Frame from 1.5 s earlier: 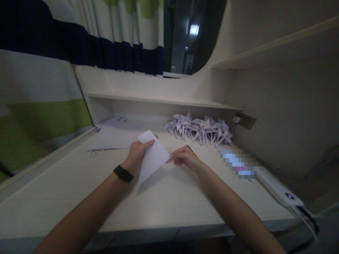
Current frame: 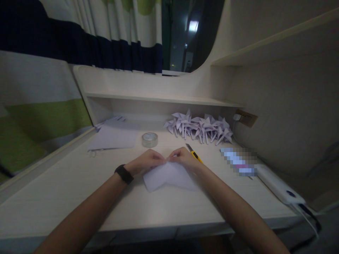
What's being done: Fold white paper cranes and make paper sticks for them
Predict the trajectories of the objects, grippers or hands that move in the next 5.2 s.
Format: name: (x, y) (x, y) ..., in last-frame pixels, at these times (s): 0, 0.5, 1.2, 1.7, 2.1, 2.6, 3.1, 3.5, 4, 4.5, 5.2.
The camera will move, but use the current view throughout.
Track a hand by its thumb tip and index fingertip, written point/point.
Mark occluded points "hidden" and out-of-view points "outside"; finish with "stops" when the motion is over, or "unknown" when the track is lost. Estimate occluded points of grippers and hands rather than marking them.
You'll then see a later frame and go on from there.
folded white paper sheet: (168, 175) (172, 170) (173, 168) (178, 163) (180, 160) (179, 154) (171, 173) (168, 174) (163, 165) (166, 174) (174, 166)
left hand: (167, 162)/(163, 169) (166, 160)/(161, 166) (168, 157)/(161, 165) (165, 157)/(163, 160) (163, 155)/(161, 159) (157, 146)/(157, 150) (163, 159)/(159, 165) (162, 159)/(158, 164) (155, 154)/(151, 159) (159, 160)/(157, 165) (157, 158)/(155, 163)
right hand: (168, 160)/(169, 160) (171, 155)/(172, 155) (172, 153)/(174, 154) (178, 147)/(180, 148) (180, 146)/(182, 147) (180, 143)/(183, 145) (171, 159)/(172, 160) (173, 161)/(173, 162) (180, 150)/(178, 151) (168, 160)/(171, 163) (177, 152)/(179, 155)

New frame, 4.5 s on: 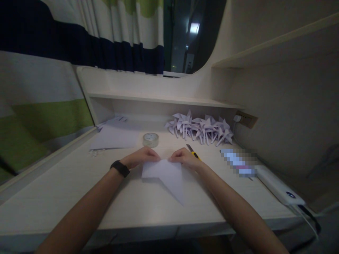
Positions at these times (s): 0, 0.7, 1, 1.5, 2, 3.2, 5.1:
folded white paper sheet: (166, 174) (175, 166) (172, 164) (171, 176) (162, 171) (167, 174) (166, 159)
left hand: (160, 160)/(158, 165) (158, 158)/(156, 162) (153, 148)/(154, 152) (166, 162)/(162, 167) (158, 158)/(154, 163) (165, 162)/(162, 167) unknown
right hand: (169, 160)/(171, 163) (178, 152)/(180, 155) (175, 152)/(177, 155) (171, 161)/(170, 162) (178, 159)/(177, 161) (170, 158)/(171, 160) (187, 141)/(186, 143)

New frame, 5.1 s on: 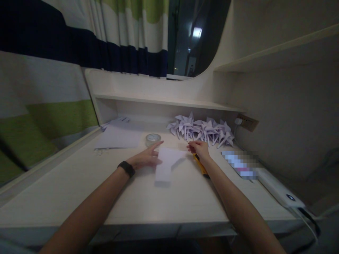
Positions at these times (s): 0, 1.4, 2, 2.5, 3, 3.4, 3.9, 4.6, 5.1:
folded white paper sheet: (167, 160) (173, 172) (172, 170) (170, 166) (169, 166) stops
yellow utility knife: (199, 163) (200, 163) (193, 164) (191, 167) (189, 167) (189, 168) (189, 171) (190, 171) (190, 174)
right hand: (189, 143)/(187, 145) (196, 162)/(195, 160) (192, 165)/(188, 161) (190, 167)/(185, 164) (194, 168)/(186, 165) (193, 169)/(186, 165) (194, 173)/(186, 169) (190, 174)/(186, 169) (188, 175)/(185, 173)

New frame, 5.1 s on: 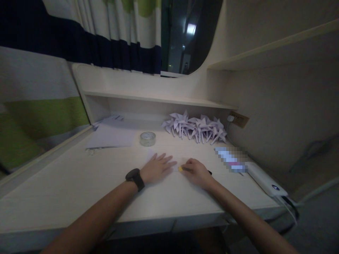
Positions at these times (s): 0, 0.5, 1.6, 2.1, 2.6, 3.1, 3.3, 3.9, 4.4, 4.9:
right hand: (183, 171)/(180, 169) (182, 172)/(180, 170) (181, 174)/(175, 173) (181, 175)/(175, 174) (181, 171)/(183, 169) (182, 172)/(185, 170) (183, 173)/(185, 172) (187, 174)/(189, 173) stops

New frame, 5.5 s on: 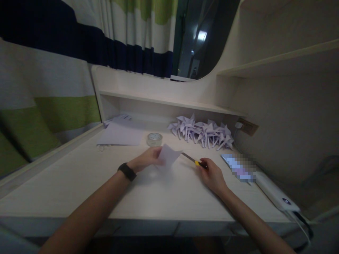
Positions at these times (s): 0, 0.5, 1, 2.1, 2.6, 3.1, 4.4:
folded white paper sheet: (167, 157) (165, 154) (171, 153) (165, 166) (166, 169) (166, 171) (166, 175)
yellow utility knife: (200, 164) (204, 175) (192, 163) (191, 167) (187, 171) (184, 176) (184, 180)
left hand: (166, 165)/(168, 158) (167, 159)/(161, 156) (162, 157)/(165, 150) (165, 162)/(163, 161) (165, 164)/(163, 162) (165, 166)/(159, 166) (175, 173)/(178, 165)
right hand: (200, 166)/(200, 161) (191, 159)/(189, 162) (183, 155)/(187, 148) (188, 169)/(187, 170) (184, 175)/(180, 173) (181, 181)/(178, 177) (182, 182)/(179, 180)

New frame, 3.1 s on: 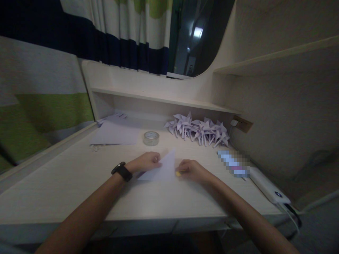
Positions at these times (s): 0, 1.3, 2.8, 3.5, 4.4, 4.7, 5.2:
yellow utility knife: (182, 174) (182, 178) (184, 179) (182, 180) (181, 178) (183, 180) (195, 181)
left hand: (162, 164)/(157, 165) (172, 171)/(175, 164) (167, 168)/(172, 161) unknown
right hand: (178, 179)/(175, 175) (180, 180)/(176, 178) (183, 183)/(173, 182) (179, 182)/(176, 181) (178, 180)/(176, 178) (180, 183)/(178, 182) (193, 182)/(190, 180)

